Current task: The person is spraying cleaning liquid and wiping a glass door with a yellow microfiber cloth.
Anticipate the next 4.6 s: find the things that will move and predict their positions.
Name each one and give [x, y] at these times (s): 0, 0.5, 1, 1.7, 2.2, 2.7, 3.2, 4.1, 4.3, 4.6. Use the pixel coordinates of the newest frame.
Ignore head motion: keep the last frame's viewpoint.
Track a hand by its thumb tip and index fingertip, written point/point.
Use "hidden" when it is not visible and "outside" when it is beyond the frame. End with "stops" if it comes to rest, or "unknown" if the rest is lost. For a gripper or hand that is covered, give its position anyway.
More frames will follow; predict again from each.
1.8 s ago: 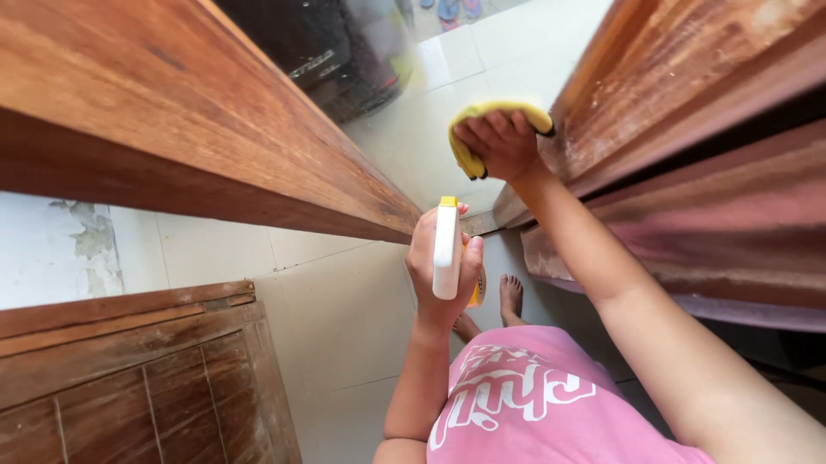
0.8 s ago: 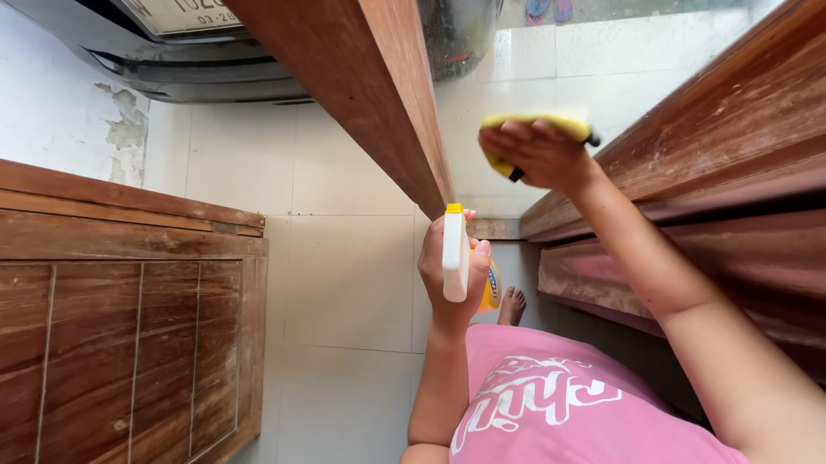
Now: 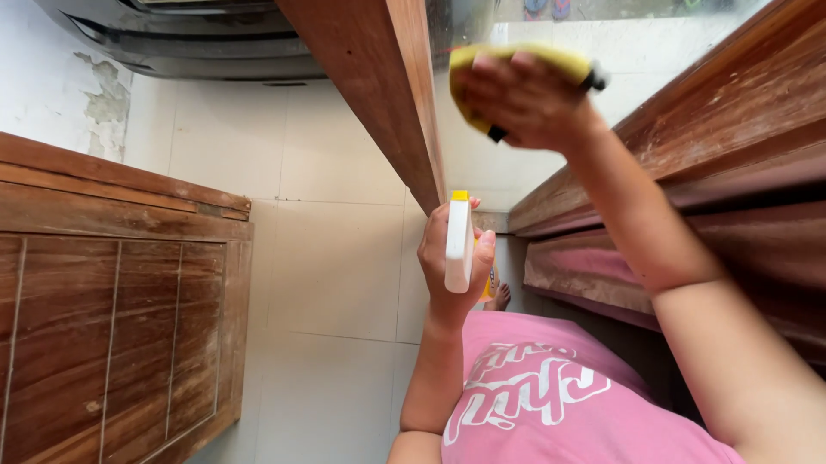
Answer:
yellow spray bottle with white trigger head: [460, 250] [458, 252] [463, 255] [461, 256] [468, 261] [468, 247] [472, 259] [485, 244] [481, 251] [483, 256]
yellow microfiber cloth with black trim: [519, 81] [488, 144] [554, 67] [504, 177] [488, 78] [477, 156] [484, 164] [558, 165] [547, 177] [565, 172]
left hand: [486, 233]/[470, 205] [484, 235]/[467, 208] [492, 239]/[472, 211] [488, 243]/[470, 216] [493, 246]/[476, 218] [494, 234]/[477, 207] [497, 244]/[484, 217] [512, 233]/[499, 208] [507, 240]/[497, 216] [511, 247]/[500, 220]
right hand: [486, 104]/[467, 88] [481, 159]/[468, 153] [528, 79]/[516, 57] [492, 193]/[477, 183] [469, 100]/[458, 62] [468, 160]/[450, 147] [475, 195]/[457, 182] [519, 162]/[584, 158] [522, 184]/[568, 169] [561, 185]/[609, 165]

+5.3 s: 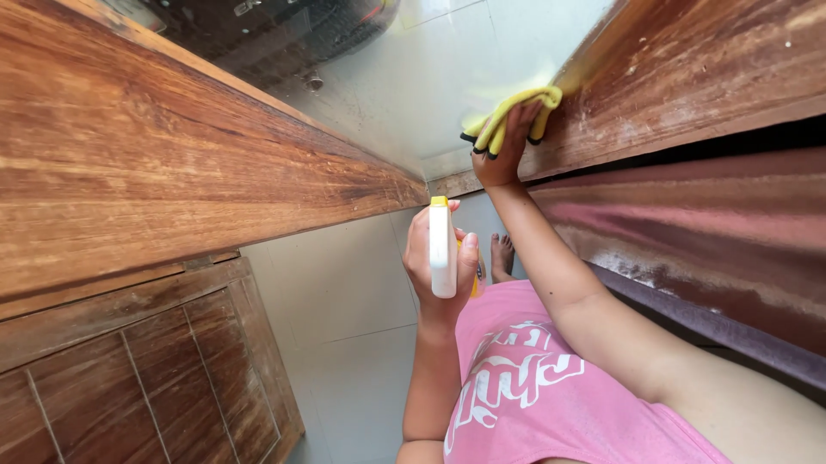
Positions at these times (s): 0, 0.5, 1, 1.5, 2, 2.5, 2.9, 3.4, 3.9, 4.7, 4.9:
yellow spray bottle with white trigger head: [444, 254] [442, 261] [403, 289] [305, 334] [175, 346] [105, 270] outside [20, 6] outside outside outside
yellow microfiber cloth with black trim: [514, 115] [497, 157] [448, 210] [356, 251] [215, 277] [150, 199] [48, 70] outside outside outside outside
left hand: [471, 235]/[451, 212] [466, 243]/[443, 220] [418, 267]/[402, 245] [282, 313]/[270, 270] [146, 333]/[133, 300] [78, 249]/[72, 221] outside outside outside outside outside
right hand: [488, 124]/[522, 101] [500, 169]/[503, 134] [466, 187]/[440, 179] [363, 225]/[340, 228] [216, 256]/[202, 256] [148, 186]/[141, 170] [43, 50]/[38, 40] outside outside outside outside

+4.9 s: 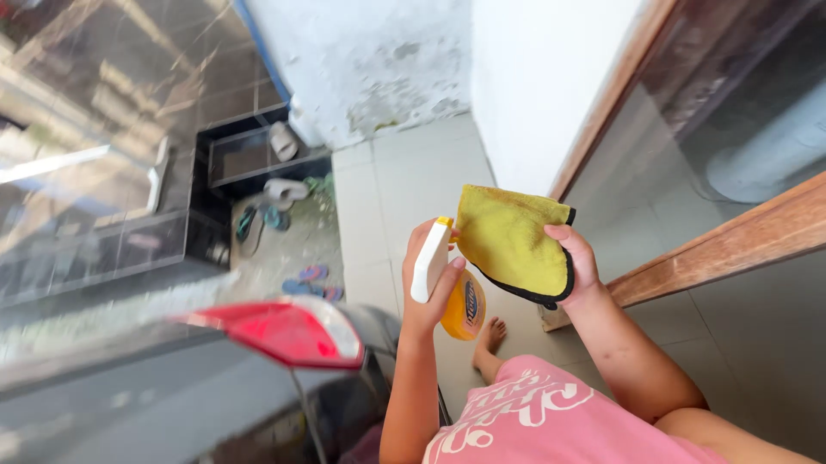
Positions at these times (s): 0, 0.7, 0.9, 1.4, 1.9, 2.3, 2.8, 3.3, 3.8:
yellow spray bottle with white trigger head: [448, 282] [517, 133] [543, 109] [573, 14] [593, 17] [552, 77] [522, 137] [555, 124] [588, 117]
yellow microfiber cloth with black trim: [515, 241] [597, 173] [624, 181] [627, 235] [594, 297] [593, 285] [614, 273] [773, 195] outside
left hand: [460, 262]/[452, 227] [548, 133]/[559, 108] [572, 118]/[589, 90] [610, 26]/outside [631, 25]/outside [576, 92]/[595, 60] [541, 145]/[551, 132] [576, 137]/[597, 114] [604, 131]/[630, 112]
right hand: [551, 226]/[516, 211] [634, 174]/[615, 154] [660, 193]/[649, 170] [646, 259]/[668, 239] [600, 322]/[638, 316] [600, 308]/[640, 303] [616, 295]/[661, 293] [718, 182]/[797, 207] outside

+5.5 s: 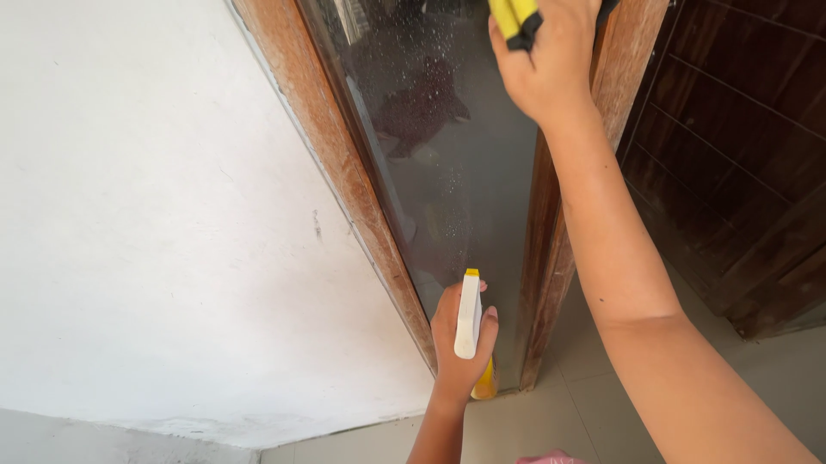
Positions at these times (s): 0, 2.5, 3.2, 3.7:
yellow spray bottle with white trigger head: [470, 327] [481, 293] [469, 300] [453, 302]
yellow microfiber cloth with black trim: [523, 18] outside outside outside
left hand: [489, 312]/[481, 287] [501, 281]/[493, 251] [490, 285]/[480, 257] [471, 287]/[461, 258]
right hand: [498, 18]/outside [458, 39]/outside unknown

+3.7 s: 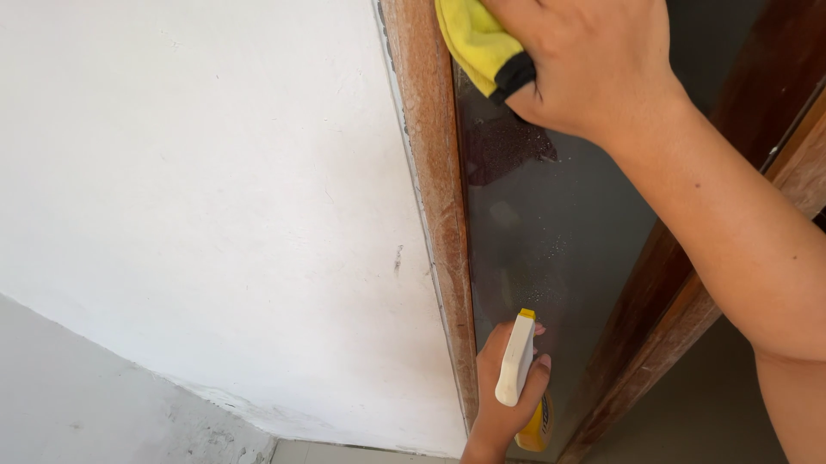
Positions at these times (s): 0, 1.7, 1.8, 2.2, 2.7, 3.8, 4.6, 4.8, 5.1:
yellow spray bottle with white trigger head: [518, 371] [533, 428] [534, 425] [527, 426] [518, 429] [542, 421] [534, 448] [527, 445] [516, 448]
yellow microfiber cloth with black trim: [490, 41] hidden [512, 134] [504, 295] [540, 191] [618, 181] [619, 243] [579, 265] [536, 289]
left hand: [543, 361]/[537, 325] [558, 420]/[554, 379] [560, 418]/[556, 378] [553, 417]/[545, 379] [545, 423]/[539, 382] [568, 417]/[564, 377] [560, 438]/[551, 401] [553, 437]/[544, 400] [542, 438]/[531, 403]

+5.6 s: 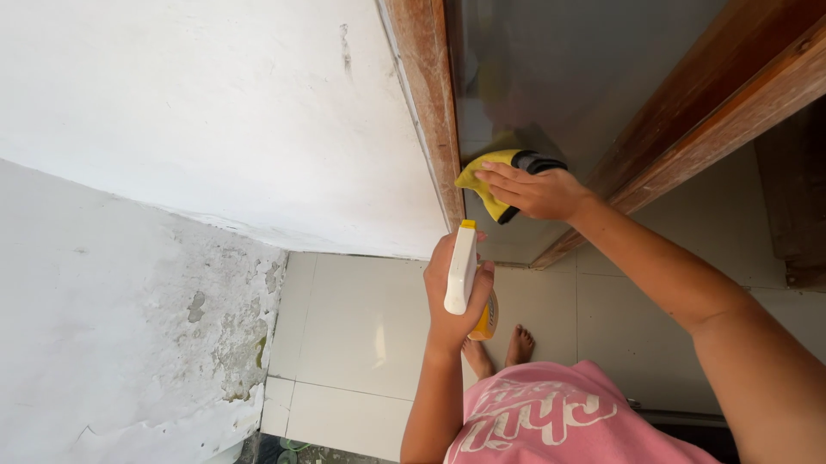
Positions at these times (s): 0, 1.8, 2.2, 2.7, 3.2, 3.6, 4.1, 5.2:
yellow spray bottle with white trigger head: [463, 278] [483, 271] [491, 263] [494, 261] [531, 239] [527, 243] [523, 235] [521, 229]
yellow microfiber cloth with black trim: [501, 179] [578, 105] [547, 183] [609, 170] [592, 186] [584, 192] [610, 99] [590, 27]
left hand: [485, 269]/[480, 236] [511, 266]/[507, 232] [517, 261]/[515, 230] [518, 259]/[518, 227] [557, 241]/[562, 206] [555, 244]/[560, 211] [554, 233]/[556, 197] [554, 228]/[555, 190]
right hand: [504, 187]/[485, 177] [571, 114]/[561, 71] [539, 184]/[515, 174] [580, 189]/[581, 182] [559, 194]/[574, 170] [535, 200]/[582, 178] [560, 132]/[563, 86] [579, 67]/[572, 11]

